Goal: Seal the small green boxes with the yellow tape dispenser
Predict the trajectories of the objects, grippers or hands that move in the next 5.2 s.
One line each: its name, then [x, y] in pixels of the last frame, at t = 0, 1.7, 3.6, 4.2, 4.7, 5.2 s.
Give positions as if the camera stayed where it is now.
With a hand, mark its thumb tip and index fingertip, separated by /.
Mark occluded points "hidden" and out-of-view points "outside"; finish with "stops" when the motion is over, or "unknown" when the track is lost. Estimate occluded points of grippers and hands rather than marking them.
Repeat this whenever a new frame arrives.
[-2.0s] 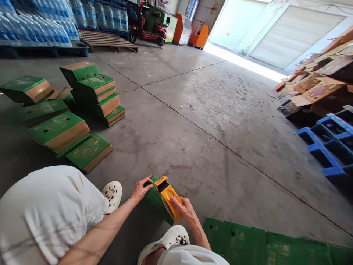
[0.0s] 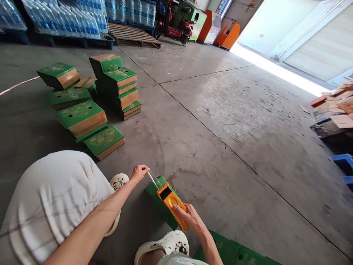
yellow tape dispenser: [173, 205] hidden [184, 226] [196, 242] [190, 233] [199, 254]
left hand: [149, 168]/[149, 172] [152, 177]/[154, 176] [159, 224]/[170, 195] [160, 229]/[179, 209] [160, 213]/[177, 207] [154, 216]/[176, 208]

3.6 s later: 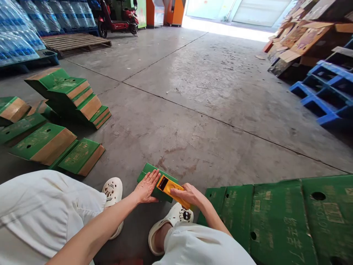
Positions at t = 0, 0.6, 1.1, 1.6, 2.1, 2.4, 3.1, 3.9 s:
yellow tape dispenser: [174, 191] [188, 199] [180, 195] [192, 206] [191, 206] [189, 203] [184, 196] [182, 198]
left hand: [158, 202]/[160, 174] [162, 206]/[171, 182] [158, 193]/[169, 181] [154, 198]/[168, 182] [155, 201]/[172, 186] [155, 201]/[172, 186] [157, 198]/[175, 182] [151, 192]/[169, 175]
right hand: [174, 193]/[186, 199] [182, 196]/[195, 201] [176, 192]/[189, 200] [190, 206]/[199, 217] [188, 203]/[198, 210] unknown

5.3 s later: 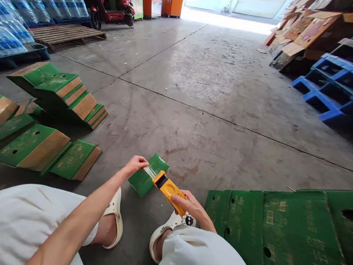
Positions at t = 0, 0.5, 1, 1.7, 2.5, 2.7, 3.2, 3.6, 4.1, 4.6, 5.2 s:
yellow tape dispenser: [170, 192] [174, 200] [172, 200] [172, 199] [169, 197] [170, 197] [169, 196] [168, 196] [164, 189] [150, 172] [160, 187]
small green cardboard box: [148, 175] [148, 175] [148, 175] [149, 176] [150, 175] [150, 174] [149, 173] [148, 173] [145, 170] [142, 163] [142, 163]
left hand: [150, 165]/[147, 167] [143, 160]/[142, 162] [144, 160]/[142, 161] [145, 162]/[145, 164] [151, 167]/[151, 157] [157, 177]/[156, 163] [151, 193]/[159, 175] [152, 190]/[155, 168] [146, 179]/[147, 159] [142, 178]/[135, 157] [143, 177]/[137, 155]
right hand: [172, 197]/[173, 204] [174, 202]/[177, 209] [174, 203]/[176, 210] [172, 201]/[176, 209] [168, 197]/[171, 205] [167, 197]/[171, 205] [168, 198]/[171, 206] [166, 197]/[170, 205] [162, 190]/[165, 197] [146, 171]/[151, 179] [158, 189]/[162, 196]

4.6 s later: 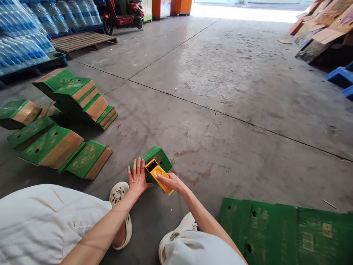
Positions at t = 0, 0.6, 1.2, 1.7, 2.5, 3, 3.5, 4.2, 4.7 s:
yellow tape dispenser: [159, 177] [170, 193] [168, 189] [163, 183] [168, 193] [162, 179] [168, 190] [199, 205] [187, 210]
small green cardboard box: [151, 166] [151, 167] [151, 167] [148, 164] [149, 162] [146, 157] [151, 162] [168, 181] [162, 185]
left hand: [151, 182]/[144, 160] [152, 181]/[146, 158] [149, 183]/[153, 161] [148, 182]/[155, 162] [148, 177]/[146, 155] [143, 162]/[142, 151] [148, 179]/[151, 158] [163, 181]/[159, 167] [154, 182]/[153, 171]
right hand: [156, 175]/[160, 184] [167, 195]/[172, 203] [164, 187]/[168, 196] [159, 182]/[164, 189] [163, 190]/[168, 199] [158, 175]/[163, 184] [162, 185]/[168, 194] [199, 201]/[198, 212] [185, 202]/[186, 214]

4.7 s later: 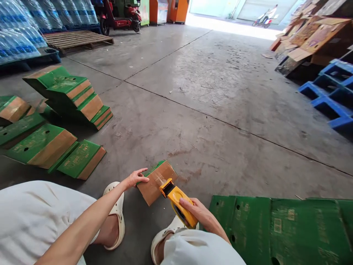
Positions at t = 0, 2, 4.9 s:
yellow tape dispenser: [179, 203] [171, 199] [177, 204]
small green cardboard box: [156, 182] [154, 173] [151, 163]
left hand: [149, 179]/[147, 169] [150, 182]/[162, 167] [147, 167]/[152, 159]
right hand: [178, 196]/[178, 207] [168, 197]/[170, 205] [175, 192]/[178, 207]

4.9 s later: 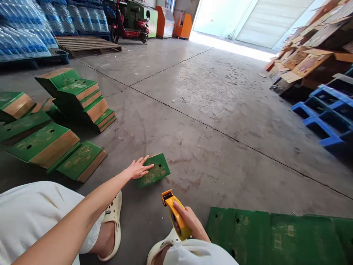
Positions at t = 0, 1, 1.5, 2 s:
small green cardboard box: [152, 170] [151, 165] [150, 165] [147, 162]
left hand: [147, 174]/[152, 165] [151, 157]/[147, 154] [153, 178]/[158, 162] [151, 169]/[151, 154]

